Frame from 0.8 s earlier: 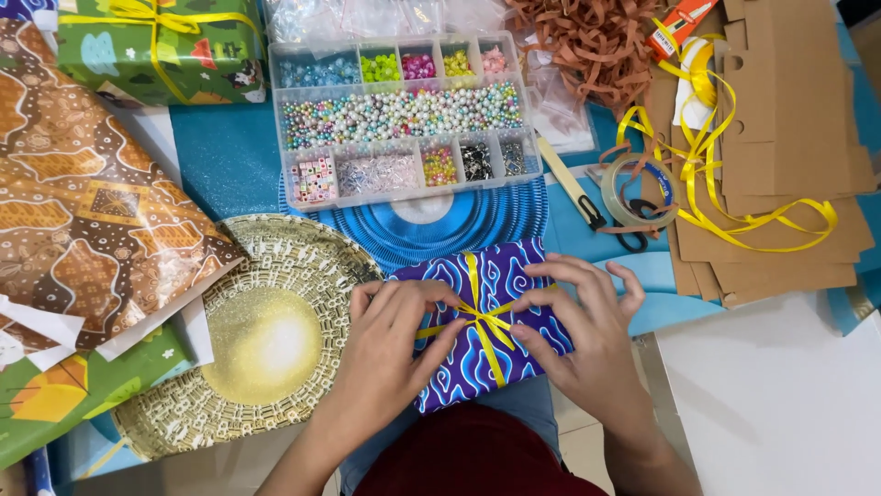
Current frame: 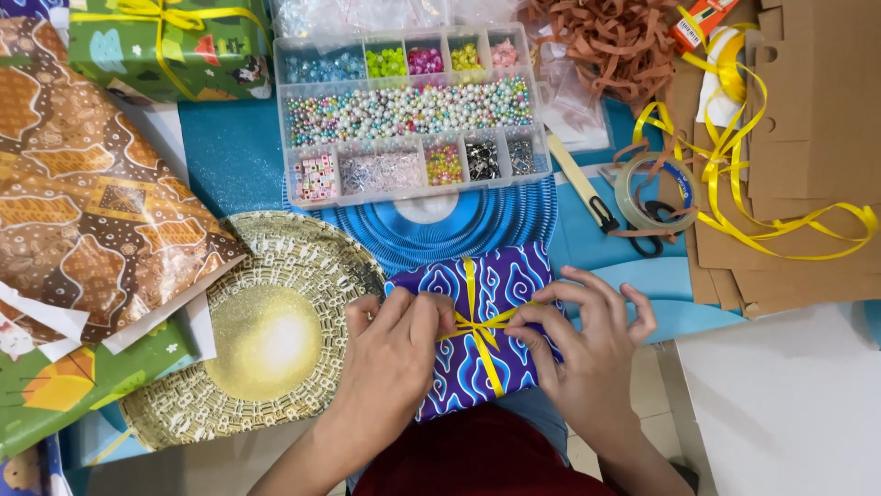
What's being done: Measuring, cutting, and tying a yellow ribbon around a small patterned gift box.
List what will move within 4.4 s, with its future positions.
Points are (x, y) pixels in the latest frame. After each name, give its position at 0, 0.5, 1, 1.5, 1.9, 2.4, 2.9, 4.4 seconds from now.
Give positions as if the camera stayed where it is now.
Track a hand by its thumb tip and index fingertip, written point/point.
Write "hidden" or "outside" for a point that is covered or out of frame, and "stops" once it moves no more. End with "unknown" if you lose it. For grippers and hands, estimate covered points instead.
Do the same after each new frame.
purple patterned gift box with yellow ribbon: (478, 331) (478, 331) (478, 331) (478, 331) (469, 334) (462, 311) (462, 311) (456, 290)
left hand: (418, 321)/(438, 331) (475, 369)/(471, 338) (475, 418)/(444, 309) (466, 420)/(448, 280) (339, 328)/(353, 246) (311, 334)/(317, 243) (400, 339)/(387, 248) (378, 416)/(337, 279)
right hand: (513, 322)/(519, 318) (498, 335)/(493, 327) (525, 352)/(522, 338) (547, 369)/(527, 271) (627, 275)/(550, 203) (645, 260)/(583, 189) (569, 312)/(544, 226) unknown

